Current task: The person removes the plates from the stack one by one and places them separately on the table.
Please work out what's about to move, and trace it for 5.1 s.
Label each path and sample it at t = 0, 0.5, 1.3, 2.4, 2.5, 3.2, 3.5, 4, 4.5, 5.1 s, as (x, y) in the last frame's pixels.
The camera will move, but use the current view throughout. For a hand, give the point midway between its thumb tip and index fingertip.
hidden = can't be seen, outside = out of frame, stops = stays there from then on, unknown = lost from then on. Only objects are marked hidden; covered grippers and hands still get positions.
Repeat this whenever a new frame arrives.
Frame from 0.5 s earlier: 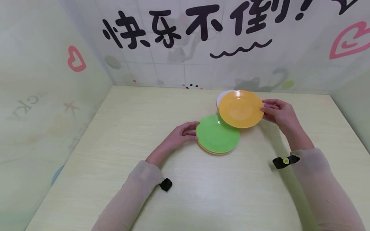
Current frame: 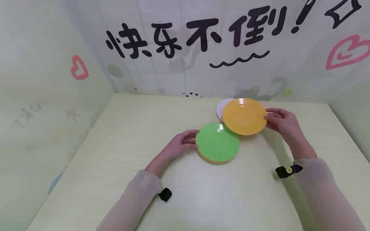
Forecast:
orange plate: (245, 116) (254, 112) (263, 109) (270, 109) (270, 109) (273, 109) (274, 109) (275, 110) (275, 112) (275, 113)
right hand: (259, 112) (269, 111) (278, 109) (285, 110) (285, 110) (287, 110) (288, 110) (289, 112) (288, 114) (286, 115)

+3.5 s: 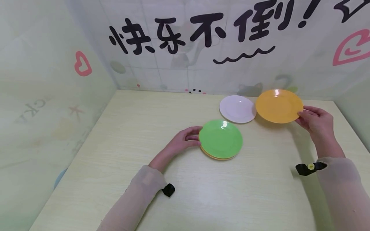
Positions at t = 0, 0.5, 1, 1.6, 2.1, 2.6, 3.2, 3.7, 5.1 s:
right hand: (293, 108) (294, 109) (293, 111) (291, 112) (290, 114) (290, 115) (290, 117) (292, 118) (294, 115)

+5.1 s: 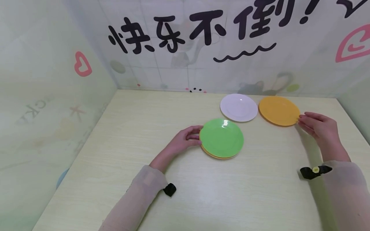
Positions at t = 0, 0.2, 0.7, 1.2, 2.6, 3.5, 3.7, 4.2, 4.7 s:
right hand: (296, 114) (295, 114) (289, 114) (272, 118) (233, 131) (234, 131) (235, 130) (236, 129) (238, 126)

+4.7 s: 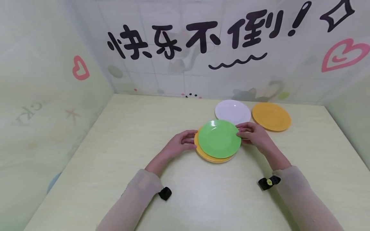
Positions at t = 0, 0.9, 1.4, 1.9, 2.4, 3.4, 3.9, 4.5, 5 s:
green plate: (220, 139) (223, 136) (226, 135) (228, 133) (234, 132) (244, 126) (249, 123) (254, 123) (261, 121)
right hand: (232, 130) (235, 128) (237, 126) (241, 126) (246, 126) (258, 122) (264, 121) (270, 121) (276, 121)

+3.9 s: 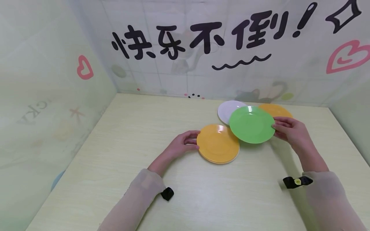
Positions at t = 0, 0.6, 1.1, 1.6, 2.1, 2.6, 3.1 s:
green plate: (252, 124) (257, 124) (264, 122) (272, 122) (280, 121) (288, 120) (293, 120)
right hand: (267, 122) (273, 122) (280, 122) (287, 124) (296, 125) (303, 125) (308, 125)

